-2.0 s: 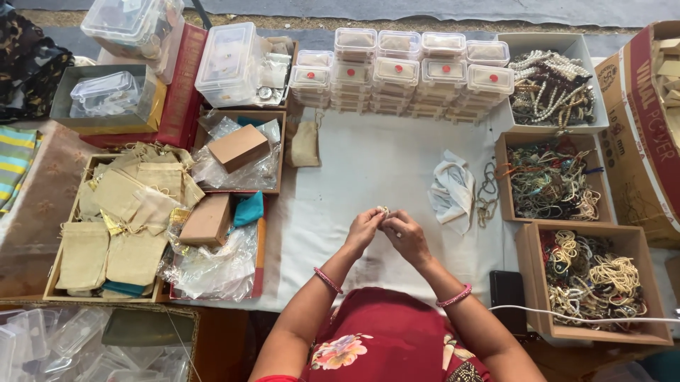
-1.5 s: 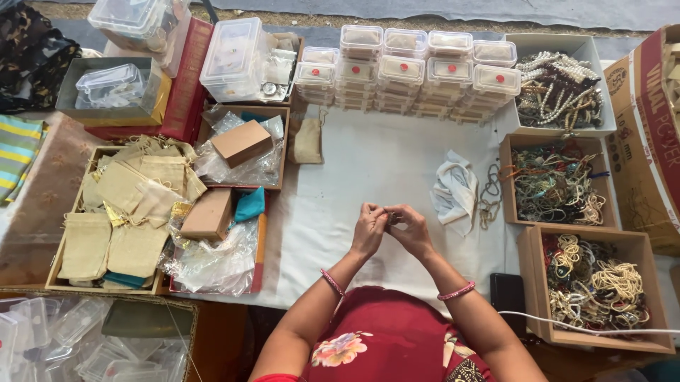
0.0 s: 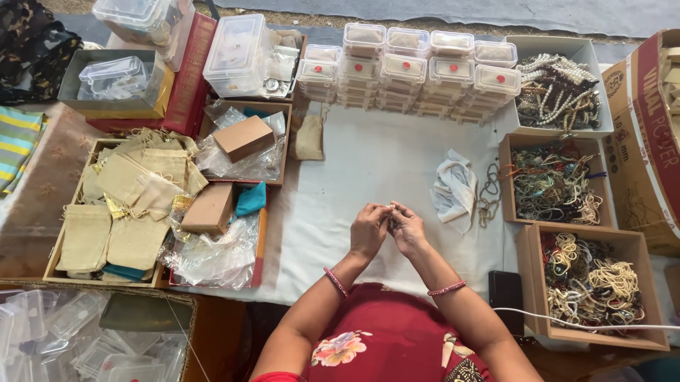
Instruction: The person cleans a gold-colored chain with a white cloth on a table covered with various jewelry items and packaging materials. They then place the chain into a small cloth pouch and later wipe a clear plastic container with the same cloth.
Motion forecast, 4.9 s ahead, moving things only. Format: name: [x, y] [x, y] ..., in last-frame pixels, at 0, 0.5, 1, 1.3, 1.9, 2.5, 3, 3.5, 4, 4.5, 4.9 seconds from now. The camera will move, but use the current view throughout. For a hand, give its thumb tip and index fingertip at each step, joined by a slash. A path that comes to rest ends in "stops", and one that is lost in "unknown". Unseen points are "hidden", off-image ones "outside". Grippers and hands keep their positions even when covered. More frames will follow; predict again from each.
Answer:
small gold-colored chain: [390, 211] [394, 217] [377, 218] [392, 219] [415, 206] [413, 210] [413, 210] [413, 209] hidden hidden hidden
small clear plastic bag: hidden hidden hidden hidden hidden hidden hidden [213, 238] [318, 219] [379, 211] [382, 207]
left hand: [387, 217]/[389, 209] [390, 231]/[394, 220] [378, 225]/[371, 215] [312, 200]/[299, 190] [277, 205]/[277, 198] [217, 257]/[211, 258] [230, 248]/[220, 249] [216, 242]/[219, 241] [310, 214]/[303, 214] [382, 199]/[371, 188] [383, 200]/[381, 199]
right hand: [395, 210]/[393, 202] [400, 210]/[389, 207] [384, 216]/[377, 209] [394, 216]/[389, 211] [416, 201]/[415, 193] [414, 207]/[412, 198] [415, 208]/[412, 199] [414, 208]/[412, 198] [395, 212]/[388, 207] [387, 208]/[384, 209] [387, 210]/[387, 211]

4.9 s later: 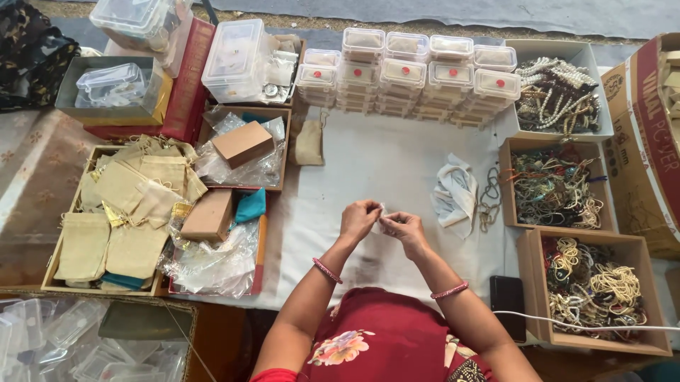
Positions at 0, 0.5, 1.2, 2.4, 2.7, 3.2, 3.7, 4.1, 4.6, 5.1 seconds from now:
small gold-colored chain: hidden [392, 213] [386, 219] [375, 216] [376, 212] [378, 213] [391, 208] [380, 215] stops
left hand: [381, 208]/[379, 207] [379, 215]/[377, 212] [377, 216]/[376, 216] [369, 210]/[372, 214] [370, 210]/[365, 208] [375, 208]/[373, 208] [366, 208]/[362, 205] [356, 231]/[349, 221] [194, 221]/[197, 231] [148, 210]/[146, 201]
right hand: [386, 218]/[385, 219] [390, 213]/[391, 208] [382, 223]/[384, 215] [378, 233]/[382, 220] [391, 219]/[382, 214] [388, 224]/[384, 215] [386, 212]/[402, 182] [382, 224]/[395, 195] [396, 226]/[405, 201] [394, 229]/[402, 205]

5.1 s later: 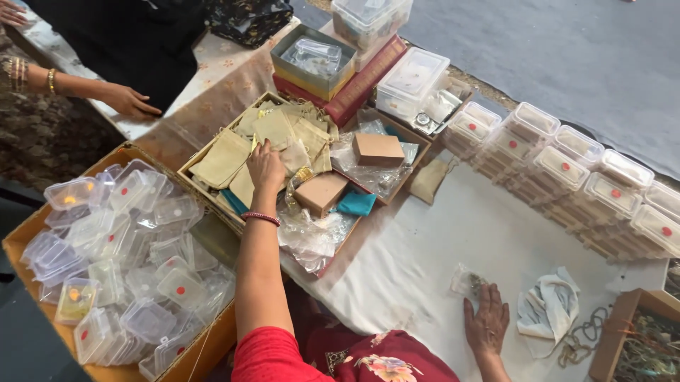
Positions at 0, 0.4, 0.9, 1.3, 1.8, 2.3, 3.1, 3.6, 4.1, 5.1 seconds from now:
small clear plastic bag: [467, 281] [467, 281] [467, 281] [480, 285] [473, 283] [478, 290] [474, 293] [477, 293] [480, 294] hidden
beige drawstring pouch: [274, 129] [287, 157] [385, 168] [440, 254] [439, 251] [440, 255] [457, 263] [475, 263] [468, 267] [469, 277]
left hand: [277, 159]/[279, 152] [268, 153]/[272, 150] [390, 181]/[390, 181] [437, 276]/[440, 274] [436, 271]/[437, 266] [436, 277]/[436, 269] [453, 280]/[463, 275] [458, 287]/[473, 283] [454, 279]/[452, 270] [459, 299]/[463, 294]
right hand: [465, 301]/[487, 283] [464, 303]/[485, 286] [455, 295]/[475, 279] [450, 296]/[466, 278] [456, 292]/[459, 291] [467, 301]/[491, 289] [465, 303]/[466, 297] [465, 299]/[467, 291] [466, 295]/[476, 287] [466, 293]/[483, 294]

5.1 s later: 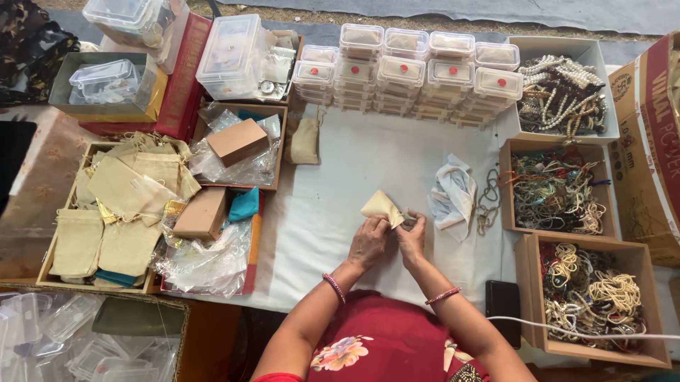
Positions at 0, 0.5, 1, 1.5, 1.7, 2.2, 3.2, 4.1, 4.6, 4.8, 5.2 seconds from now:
beige drawstring pouch: [382, 209] [393, 211] [399, 215] [387, 207] [385, 213] [389, 227] [387, 227] [380, 213] [380, 222] [394, 207] [377, 211]
white wiping cloth: [453, 194] [453, 194] [453, 194] [453, 194] [453, 194] [449, 183] [429, 189] [390, 184] [384, 205] [436, 192] [449, 189]
left hand: [386, 232]/[386, 226] [382, 225]/[382, 217] [389, 232]/[389, 228] [381, 233]/[382, 222] [383, 222]/[379, 215] [376, 218]/[375, 217] [376, 216]/[371, 218] [378, 228]/[377, 224] [378, 231]/[378, 225] [384, 212]/[380, 207] [388, 239]/[390, 234]
right hand: [394, 221]/[408, 213] [397, 222]/[407, 213] [403, 220]/[411, 215] [387, 241]/[388, 211] [393, 231]/[392, 215] [429, 199]/[445, 183] [429, 208]/[429, 197] [410, 212]/[404, 196] [401, 224]/[390, 206] [443, 204]/[451, 187] [420, 216]/[422, 202]

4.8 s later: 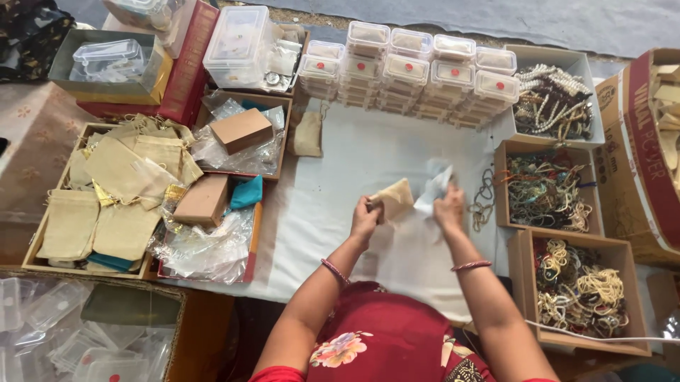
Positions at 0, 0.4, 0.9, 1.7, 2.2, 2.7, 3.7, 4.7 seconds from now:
beige drawstring pouch: [393, 199] [377, 204] [378, 203] [376, 197] [376, 196] [377, 198] [382, 185] [444, 250]
white wiping cloth: [435, 187] [450, 182] [443, 188] stops
clear plastic container with red dot: [113, 365] [113, 365] [113, 365] [113, 365] [113, 365] [113, 365] [114, 345] [359, 221]
left hand: [384, 205]/[379, 200] [388, 231]/[388, 226] [362, 208]/[365, 208] [372, 212]/[373, 210] [369, 218]/[369, 216] [314, 231]/[309, 221] [155, 331]/[123, 339] [345, 214]/[342, 199]
right hand: [440, 199]/[448, 182] [419, 209]/[421, 195] [387, 214]/[388, 211] [381, 218]/[382, 213] [382, 213]/[384, 210] [391, 203]/[392, 200] [400, 189]/[402, 188] [456, 245]/[454, 230]

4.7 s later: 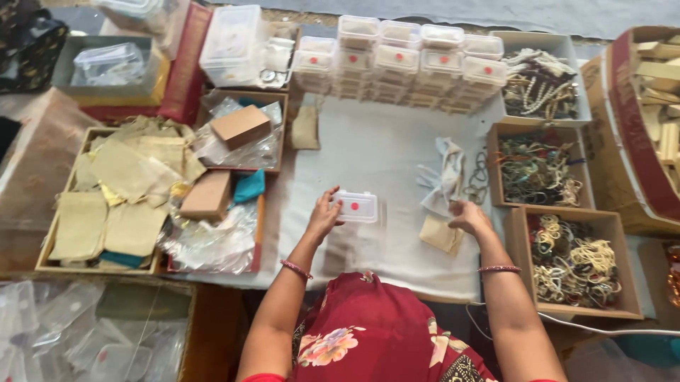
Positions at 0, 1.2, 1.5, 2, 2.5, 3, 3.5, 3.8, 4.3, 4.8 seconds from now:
white wiping cloth: [444, 177] [380, 174] [360, 186] [358, 184] [380, 166] [384, 157] [382, 166] [354, 176] [357, 177] [371, 178]
clear plastic container with red dot: [356, 207] [366, 201] [379, 199] [376, 202] [369, 190] [371, 189] [371, 193] [376, 192] [379, 190] [364, 199]
left hand: [342, 200]/[338, 187] [366, 220]/[354, 180] [358, 218]/[354, 179] [362, 219]/[352, 180] [367, 207]/[351, 168] [368, 207]/[350, 166] [367, 210]/[350, 171] [357, 207]/[351, 172] [359, 210]/[353, 173] [367, 215]/[346, 173]
right hand: [452, 228]/[449, 214] [379, 203]/[379, 195] [372, 215]/[363, 201] [366, 207]/[359, 197] [377, 198]/[379, 181] [383, 193]/[384, 173] [384, 199]/[383, 178] [362, 216]/[356, 199] [362, 209]/[357, 194] [371, 191]/[377, 179]

